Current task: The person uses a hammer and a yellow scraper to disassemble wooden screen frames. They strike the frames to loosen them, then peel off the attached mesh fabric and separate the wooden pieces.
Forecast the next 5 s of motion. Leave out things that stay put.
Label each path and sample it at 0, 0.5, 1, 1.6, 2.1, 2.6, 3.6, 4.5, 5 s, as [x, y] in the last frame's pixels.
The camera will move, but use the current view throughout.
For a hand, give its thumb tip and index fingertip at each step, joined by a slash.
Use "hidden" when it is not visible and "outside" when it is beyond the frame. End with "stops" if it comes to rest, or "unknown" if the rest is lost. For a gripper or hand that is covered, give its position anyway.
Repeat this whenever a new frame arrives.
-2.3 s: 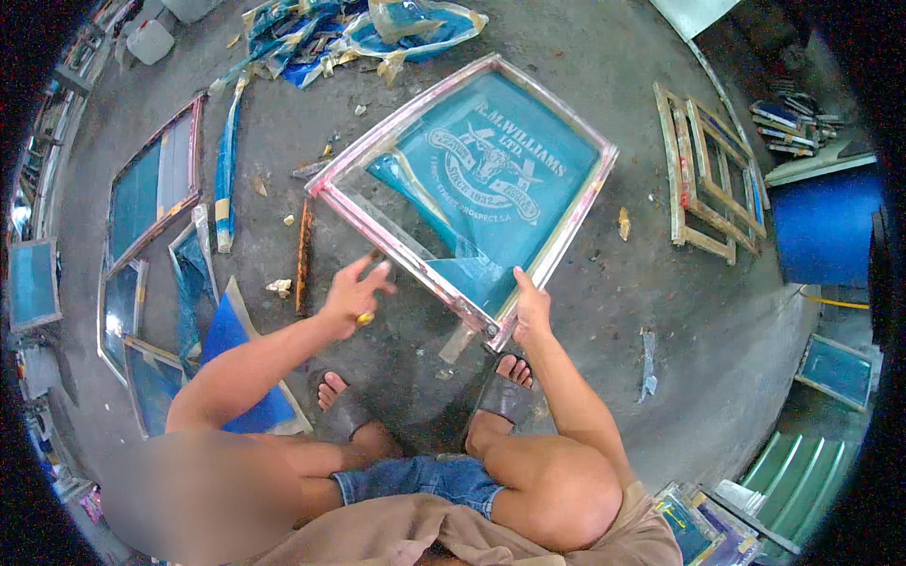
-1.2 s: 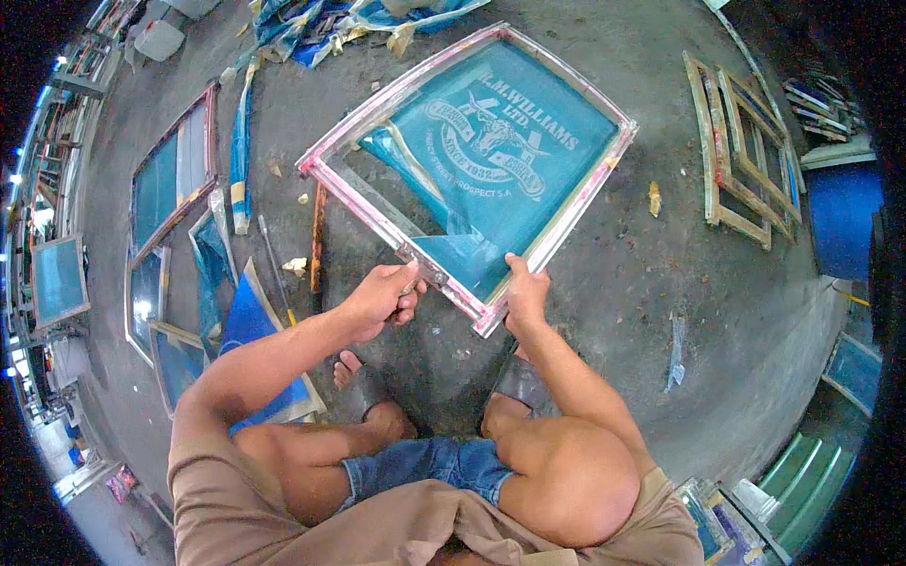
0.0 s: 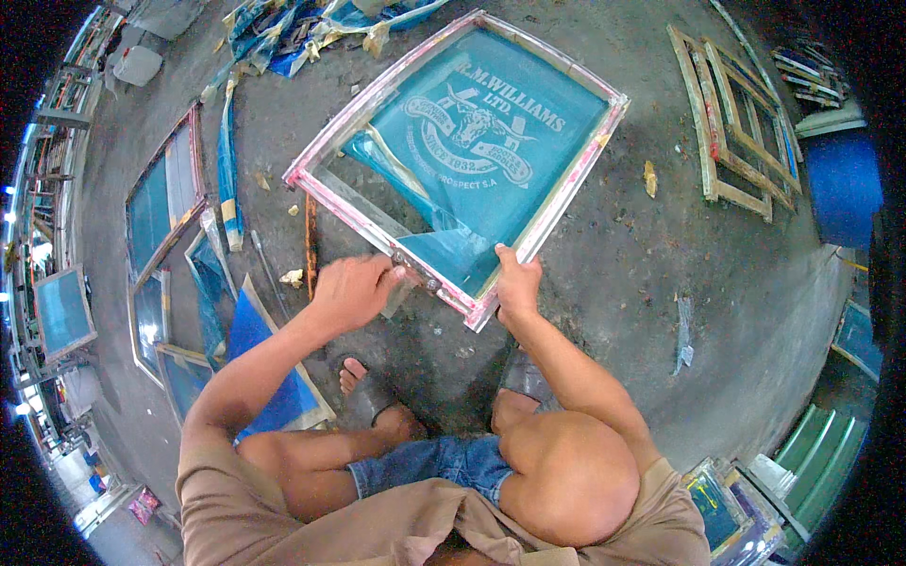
wooden screen frame: [460, 160] [471, 164] [464, 161] [457, 164] [456, 167] [457, 167] [467, 149] [330, 13] [352, 163]
teal mesh with white logo: [471, 136] [475, 139] [472, 134] [468, 140] [462, 149] [468, 142] [471, 151] [338, 23] [353, 191]
left hand: [405, 275]/[388, 275] [430, 295]/[417, 280] [422, 312]/[415, 300] [433, 304]/[412, 307] [458, 322]/[440, 327] [439, 321]/[427, 319] [337, 186]/[342, 186] [233, 85]/[246, 73] [228, 90]/[227, 66]
right hand: [499, 245]/[508, 245] [494, 246]/[509, 239] [494, 244]/[506, 240] [507, 245]/[513, 245] [508, 248]/[515, 247] [507, 248]/[516, 244] [565, 284]/[582, 281] [525, 19]/[562, 10] [412, 134]/[474, 99]

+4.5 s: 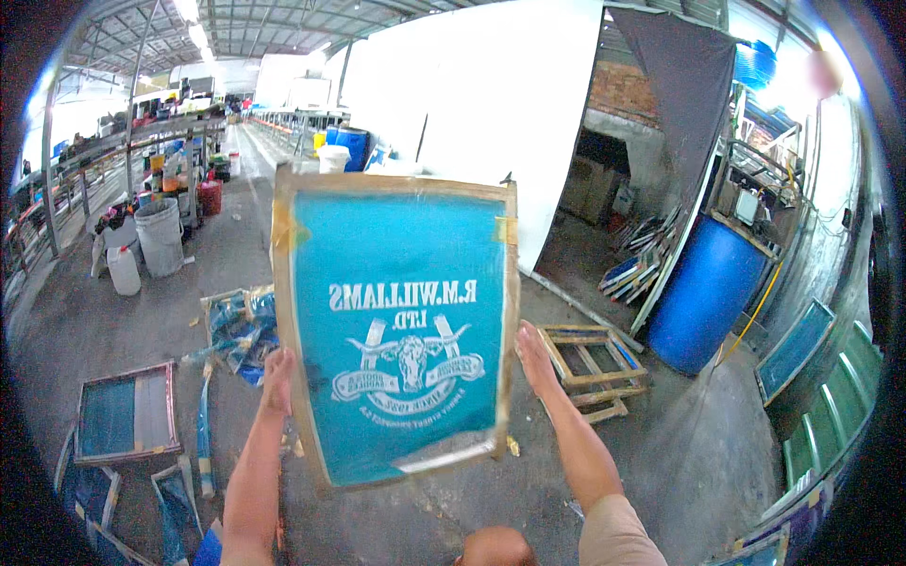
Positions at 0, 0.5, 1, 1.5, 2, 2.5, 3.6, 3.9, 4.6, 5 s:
wooden screen frame: [399, 328] [449, 420] [467, 494] [473, 485] [478, 487] [483, 484] [475, 487] [457, 494] [469, 489] [468, 486]
teal mesh with white logo: [403, 337] [448, 438] [469, 509] [474, 502] [474, 503] [481, 500] [474, 505] [464, 511] [473, 505] [472, 501]
left hand: [294, 353]/[298, 349] [368, 354]/[371, 337] [424, 446]/[426, 442] [417, 444]/[421, 439] [428, 435]/[423, 429] [418, 452]/[411, 450] [299, 466]/[290, 463] [338, 447]/[329, 440] [370, 463]/[364, 462] [378, 465]/[346, 465]
right hand: [512, 339]/[519, 330] [476, 404]/[497, 384] [490, 469]/[503, 448] [479, 455]/[492, 442] [478, 461]/[497, 449] [482, 482]/[510, 465] [480, 469]/[502, 453] [479, 464]/[498, 448] [479, 469]/[503, 452] [482, 471]/[508, 454]

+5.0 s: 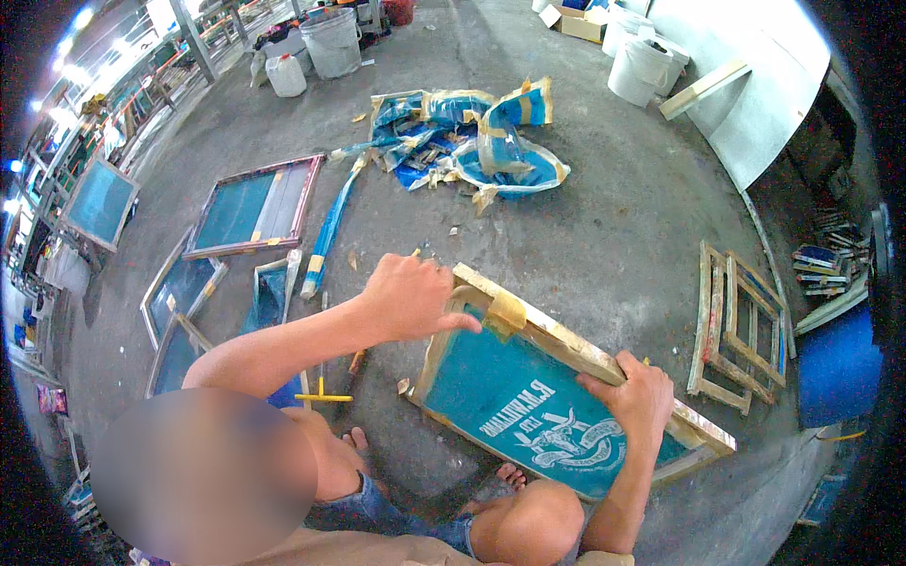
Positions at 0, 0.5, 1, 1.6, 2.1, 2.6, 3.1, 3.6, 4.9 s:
wooden screen frame: [552, 388] [563, 391] [557, 394] [559, 406] [559, 405] [576, 411] [575, 416] [581, 418] [584, 421]
teal mesh with white logo: [541, 410] [557, 428] [545, 427] [537, 437] [537, 438] [545, 436] stops
left hand: [465, 309]/[430, 294] [518, 449]/[509, 441] [488, 329]/[495, 311] [453, 301]/[461, 289] [464, 289]/[465, 283] [455, 290]/[457, 285] [616, 307]/[620, 289] [545, 348]/[554, 338] [530, 337]/[547, 332]
right hand: [578, 381]/[619, 378] [585, 352]/[611, 348] [586, 374]/[613, 347] [582, 400]/[611, 374] [583, 402]/[611, 378] [581, 399]/[608, 382] [582, 398]/[610, 384] [577, 402]/[609, 388] [580, 397]/[613, 392]

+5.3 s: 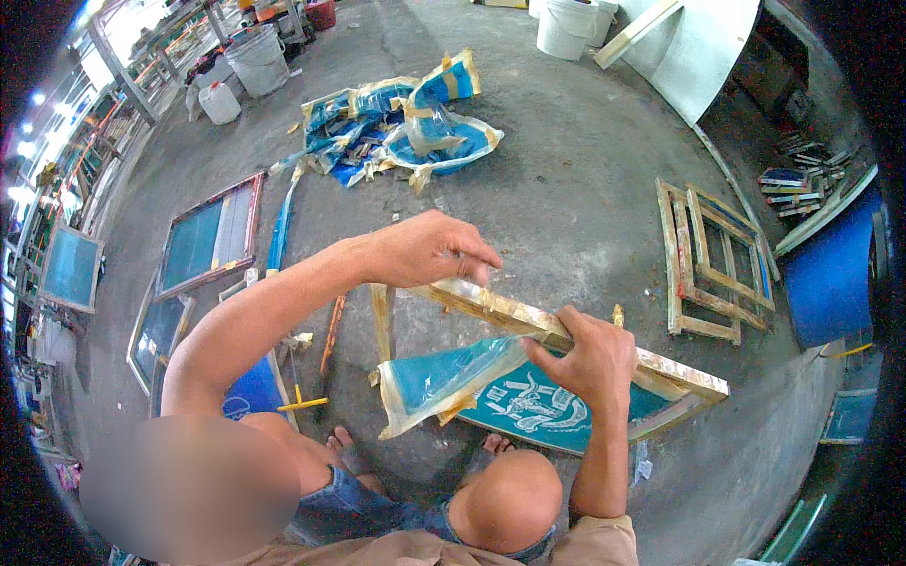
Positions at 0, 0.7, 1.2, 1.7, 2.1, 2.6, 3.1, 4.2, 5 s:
wooden screen frame: [535, 371] [538, 372] [494, 347] [595, 253] [601, 366] [585, 347] [558, 336] [571, 343] [576, 328]
teal mesh with white logo: [503, 395] [502, 391] [496, 402] [547, 296] [556, 388] [540, 390] [533, 360] [538, 363] [556, 343]
long beige tape strip: hidden hidden hidden hidden hidden [554, 285] [581, 307] [647, 355] [313, 482]
left hand: [475, 295]/[503, 270] [613, 143]/[626, 149] [387, 332]/[382, 372] [569, 163]/[557, 216] [691, 366]/[659, 381] [571, 364]/[543, 368] [508, 183]/[537, 167] [579, 204]/[531, 189] [387, 253]/[387, 235]
right hand: [530, 345]/[565, 334] [526, 353]/[561, 329] [544, 343]/[581, 324] [714, 357]/[704, 353] [721, 285]/[735, 305] [666, 218]/[678, 265] [629, 201]/[649, 244] [631, 209]/[643, 243] [658, 200]/[670, 235]

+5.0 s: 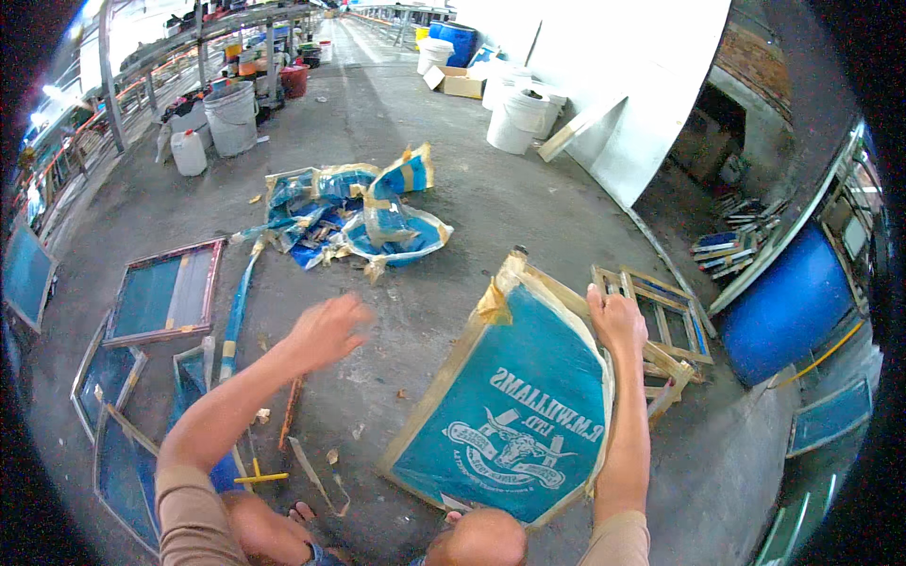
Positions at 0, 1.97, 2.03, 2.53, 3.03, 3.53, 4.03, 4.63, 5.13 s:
wooden screen frame: [527, 396] [541, 407] [540, 406] [540, 402] [542, 393] [553, 388] [551, 396] [610, 357] [525, 427]
teal mesh with white logo: [510, 410] [512, 424] [510, 426] [510, 432] [504, 455] [514, 460] [514, 462] [528, 356] [469, 417]
left hand: [364, 336]/[363, 320] [570, 412]/[555, 397] [564, 389]/[551, 366] [476, 311]/[466, 308] [401, 472]/[388, 457] [534, 316]/[528, 315] [439, 413]/[409, 409] [559, 273]/[513, 245] [586, 435]/[568, 432]
right hand: [592, 288]/[603, 314] [604, 296]/[610, 325] [604, 299]/[611, 327] [602, 294]/[610, 319] [608, 284]/[617, 306] [618, 286]/[630, 312] [620, 284]/[630, 311] [779, 392]/[742, 406] [641, 508]/[641, 499]

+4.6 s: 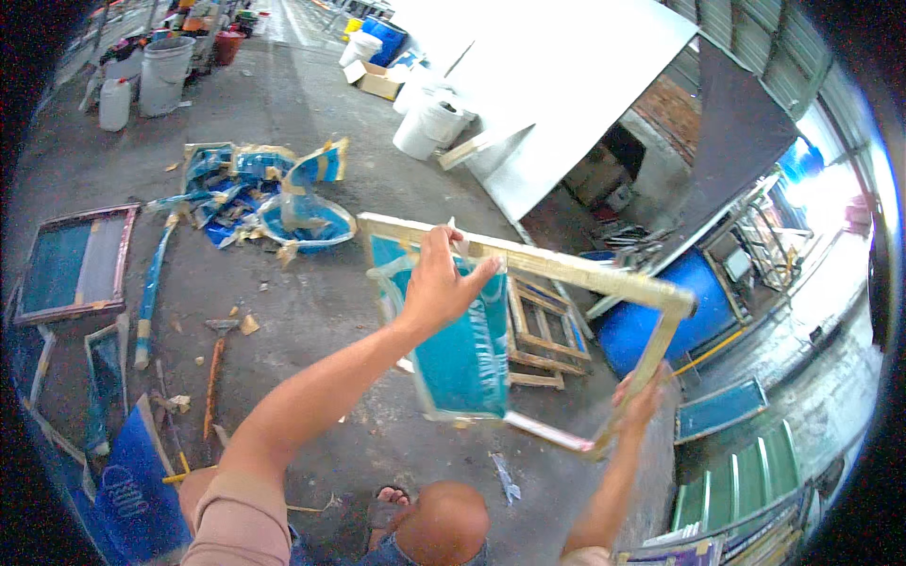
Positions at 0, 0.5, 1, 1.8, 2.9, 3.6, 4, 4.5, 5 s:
wooden screen frame: [524, 337] [438, 408] [428, 402] [405, 399] [386, 391] [463, 306] [501, 382] stops
teal mesh with white logo: [456, 337] [386, 401] [364, 413] [335, 437] [312, 497] [300, 362] [357, 379] [361, 399] [358, 425]
left hand: [492, 269]/[453, 244] [500, 407]/[484, 406] [400, 389]/[379, 394] [376, 313]/[342, 312] [184, 493]/[180, 515] [360, 247]/[344, 259] [440, 337]/[433, 338] [443, 374]/[437, 374] [383, 492]/[360, 481]
right hand: [662, 366]/[631, 378] [552, 475]/[549, 468] [492, 351]/[493, 369] [478, 355]/[480, 369] [368, 285]/[382, 302] [582, 223]/[578, 243] [612, 395]/[599, 406] [584, 366]/[612, 351] [504, 304]/[527, 311]

